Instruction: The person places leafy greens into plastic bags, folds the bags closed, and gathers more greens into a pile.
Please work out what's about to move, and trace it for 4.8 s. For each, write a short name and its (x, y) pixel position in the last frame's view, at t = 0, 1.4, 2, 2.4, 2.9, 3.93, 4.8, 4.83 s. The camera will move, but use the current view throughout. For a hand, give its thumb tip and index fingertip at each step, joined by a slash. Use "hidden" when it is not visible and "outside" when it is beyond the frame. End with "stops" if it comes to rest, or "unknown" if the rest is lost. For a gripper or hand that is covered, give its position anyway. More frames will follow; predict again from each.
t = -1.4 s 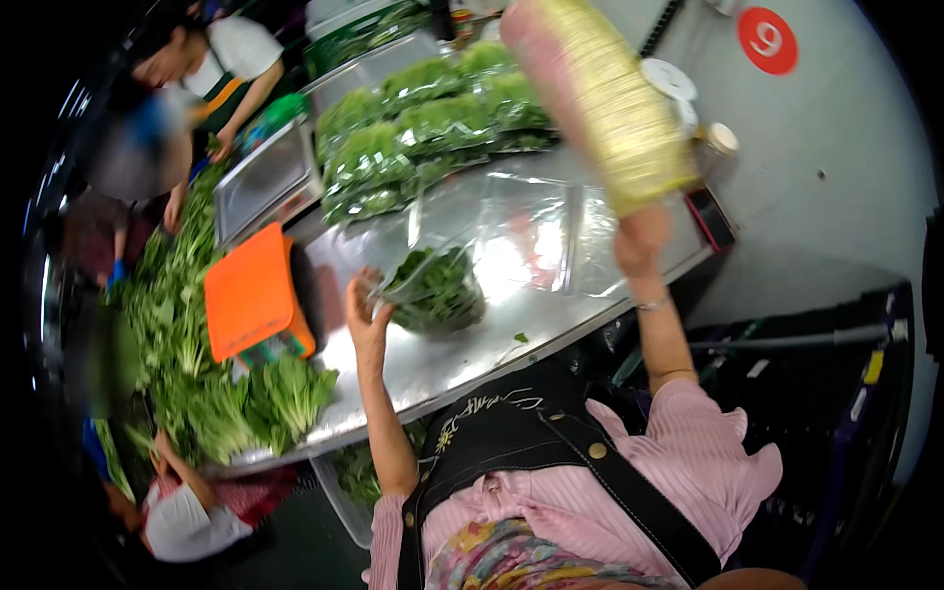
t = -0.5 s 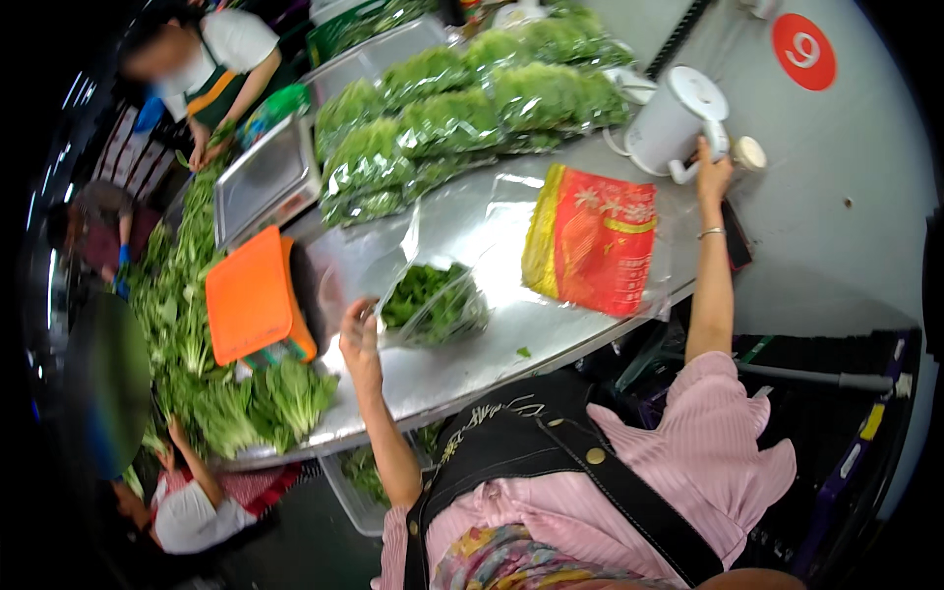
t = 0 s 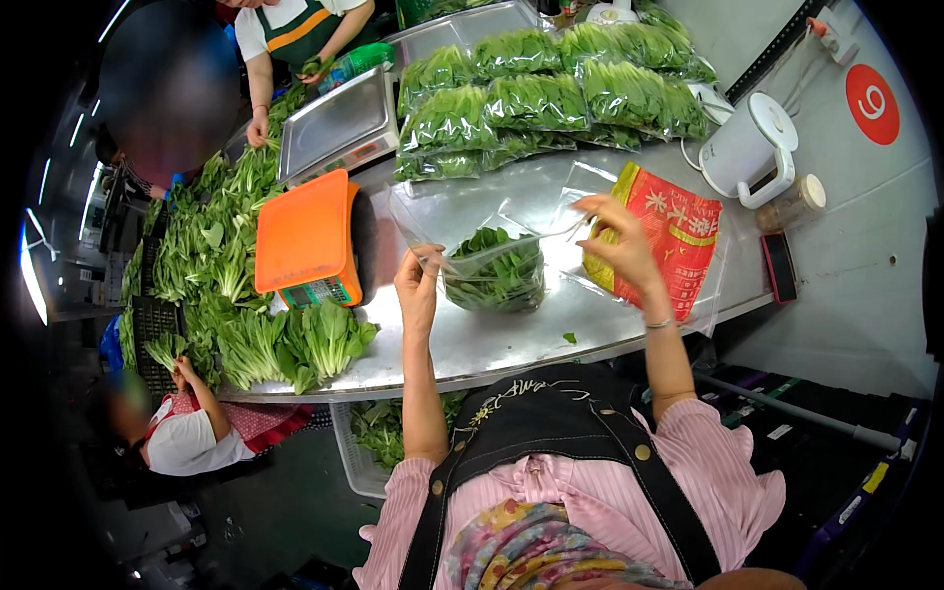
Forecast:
clear bag of leafy greens: (493, 268) (459, 300) (439, 244) (443, 251) (446, 250) (441, 251) stops
left hand: (439, 256)/(441, 251) (400, 277)/(405, 273) (406, 310)/(427, 314) (432, 338)/(423, 330) (440, 354)/(441, 352) (454, 371)/(457, 373) (428, 362)/(421, 346) (430, 359)/(424, 344)
right hand: (588, 235)/(588, 206) (565, 192)/(559, 202) (536, 265)/(531, 270) (570, 329)/(572, 312) (637, 401)/(636, 394) (461, 385)/(464, 380) (576, 346)/(575, 342) (575, 328)/(573, 320)

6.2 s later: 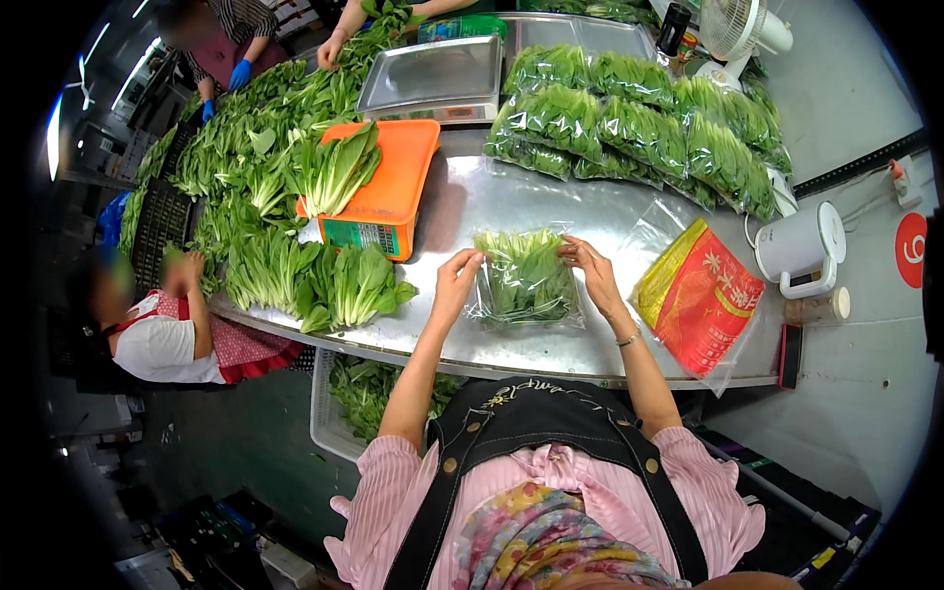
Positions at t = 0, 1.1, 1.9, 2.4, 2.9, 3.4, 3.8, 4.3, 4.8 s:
red and yellow rice bag: (699, 298) (699, 298) (699, 298) (699, 298) (699, 298) (699, 298) (699, 298) (699, 294) (615, 305)
clear bag of leafy greens: (525, 277) (512, 272) (511, 308) (599, 221) (795, 185) (777, 182) (764, 183) (768, 194) (768, 194)
empty clear plastic bags: (653, 236) (653, 236) (653, 236) (653, 236) (653, 236) (653, 236) (653, 236) (653, 236) (688, 336)
left hand: (478, 257)/(485, 260) (474, 228)/(468, 234) (472, 244)/(456, 230) (551, 224)/(521, 187) (606, 288)/(594, 260) (530, 323)/(523, 310) (558, 331)/(556, 320) (547, 336)/(544, 325) (330, 298)/(316, 299)
right hand: (581, 248)/(567, 237) (528, 233)/(538, 219) (574, 237)/(558, 243) (628, 249)/(639, 220) (766, 159)/(779, 140) (782, 163)/(793, 159) (765, 172)/(779, 164) (653, 249)/(664, 247) (564, 265)/(569, 260)

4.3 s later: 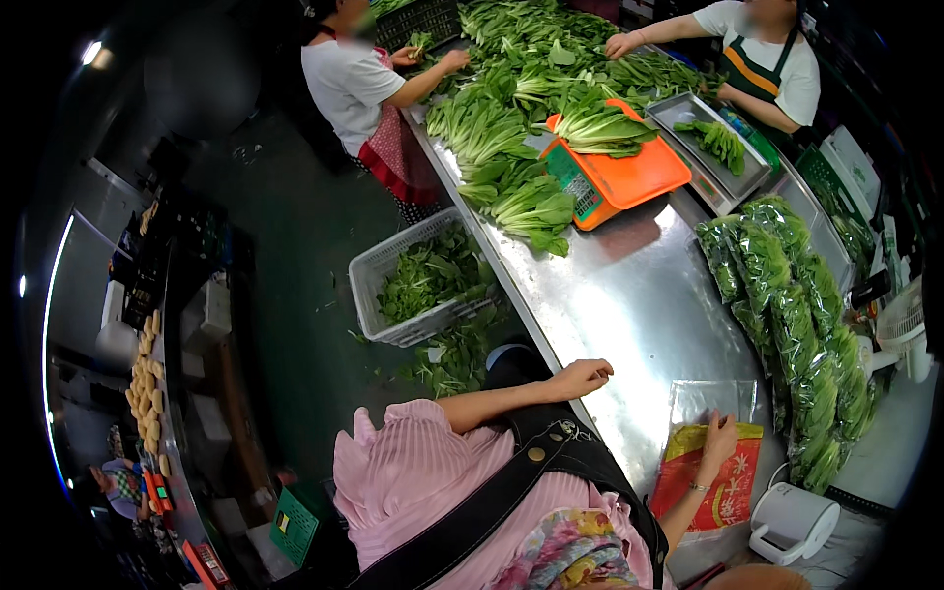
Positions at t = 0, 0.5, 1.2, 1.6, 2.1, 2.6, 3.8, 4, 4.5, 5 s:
red and yellow rice bag: (708, 475) (671, 413) stops
empty clear plastic bags: (712, 404) (692, 477) (695, 492) stops
handful of bok choy: hidden hidden (483, 133) (490, 133) (497, 138) (487, 135) (472, 128) (486, 107) (640, 162) (630, 166)
left hand: (604, 381)/(610, 373) (507, 192)/(497, 182) (501, 165)/(485, 138) (501, 174)/(490, 140) (495, 171)/(487, 127) (481, 144)/(470, 129) (453, 134)/(465, 137) (476, 129)/(485, 121) (617, 189)/(618, 165) (541, 142)/(542, 133)
right hand: (719, 411)/(724, 419) (673, 348)/(677, 349) (520, 259)/(527, 261) (514, 255)/(519, 258) (517, 250)/(520, 252) (512, 237)/(517, 238) (521, 141)/(514, 149) (540, 152)/(539, 153) (626, 180)/(635, 206) (628, 186)/(624, 212)

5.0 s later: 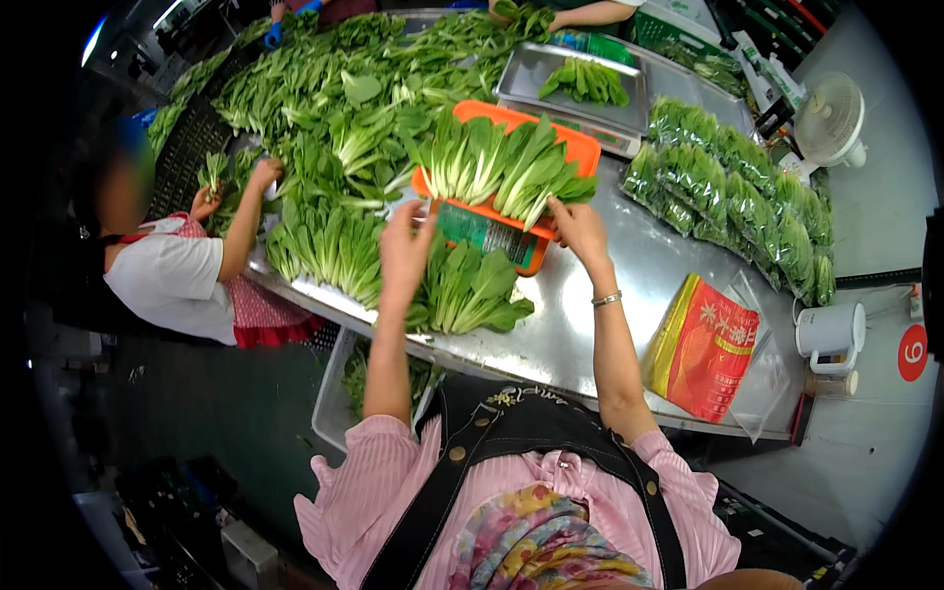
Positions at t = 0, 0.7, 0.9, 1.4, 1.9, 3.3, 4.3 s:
bunch of leafy bok choy: (474, 291) (474, 291) (474, 291) (461, 278) (448, 274) (466, 281) (460, 281)
left hand: (432, 219)/(422, 206) (394, 322)/(385, 306) (390, 307)/(388, 314) (433, 299)/(414, 298) (431, 303)/(426, 297) (409, 319)/(385, 313) (440, 325)/(435, 324)
right hand: (551, 201)/(558, 226) (490, 335)/(501, 338) (489, 331)/(492, 334) (467, 304)/(467, 315) (448, 304)/(450, 297) (459, 315)/(457, 305) (452, 317)/(451, 306)

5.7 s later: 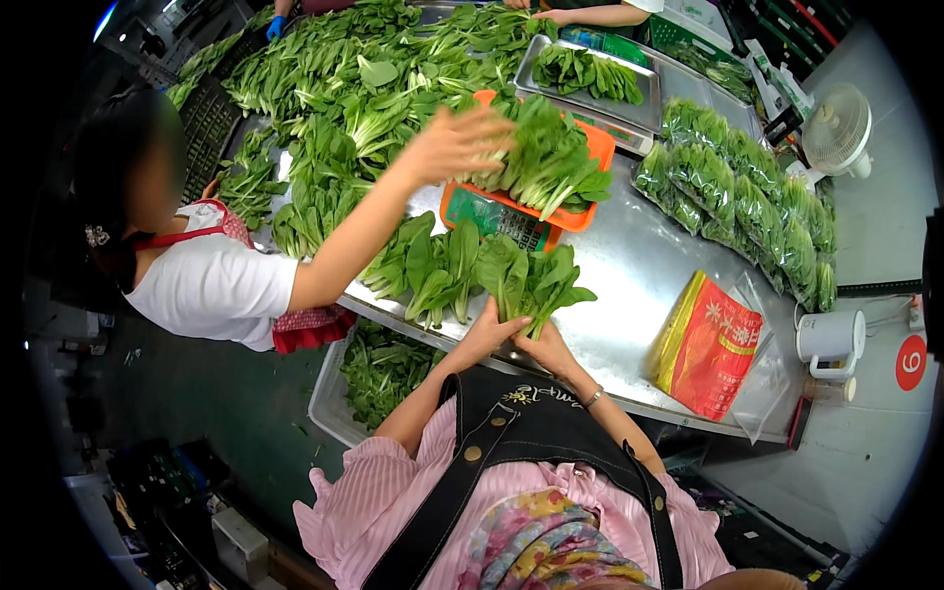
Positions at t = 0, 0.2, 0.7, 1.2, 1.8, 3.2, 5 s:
bunch of leafy bok choy: (528, 282) (499, 274) (504, 291) (499, 303) stops
small bok choy head: hidden hidden (435, 271) (435, 271) (455, 266) (506, 130) hidden
left hand: (528, 320)/(514, 292) (495, 315)/(476, 285) (487, 322)/(459, 305) (527, 217)/(533, 192) (434, 297)/(426, 283) (500, 164)/(486, 152) (473, 183)/(462, 172)
right hand: (514, 335)/(514, 315) (485, 328)/(500, 322) (506, 324)/(530, 343) (546, 288)/(550, 274) (485, 298)/(473, 291) (511, 168)/(515, 156) (623, 296)/(631, 286)

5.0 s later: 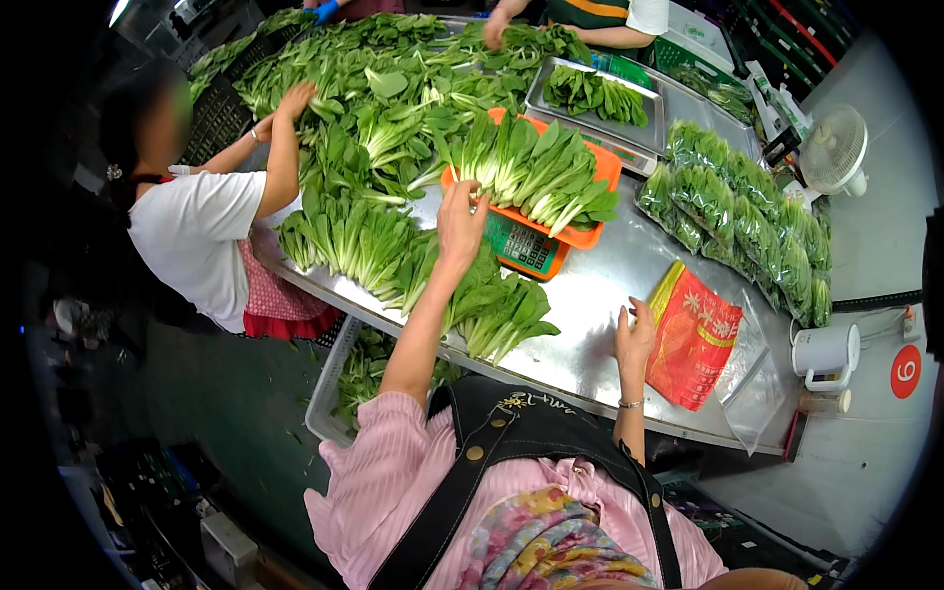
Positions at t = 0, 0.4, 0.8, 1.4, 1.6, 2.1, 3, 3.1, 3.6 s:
handful of bok choy: (574, 189) (587, 188) (567, 188) (563, 183) (563, 183) (563, 183) (561, 178) stops
bunch of white-stemmed bok choy: (497, 158) (497, 158) (497, 158) (497, 158) (497, 158) (497, 158) (517, 161) stops
single bok choy stalk: hidden (593, 207) (638, 218) hidden hidden hidden hidden hidden hidden
single bok choy stalk: hidden hidden hidden (381, 256) (381, 238) (449, 135) hidden hidden hidden
left hand: (486, 198)/(476, 187) (557, 198)/(546, 180) (553, 220)/(542, 200) (387, 288)/(371, 274) (391, 254)/(373, 243) (469, 152)/(456, 167) (505, 153)/(490, 144) (502, 153)/(497, 146) (503, 151)/(490, 140)
right hand: (625, 312)/(634, 302) (565, 230)/(578, 240) (596, 238)/(592, 242) (648, 332)/(667, 319) (642, 353)/(663, 342) (592, 254)/(588, 247) (572, 191)/(573, 188) (561, 179)/(570, 176) (565, 191)/(574, 186)

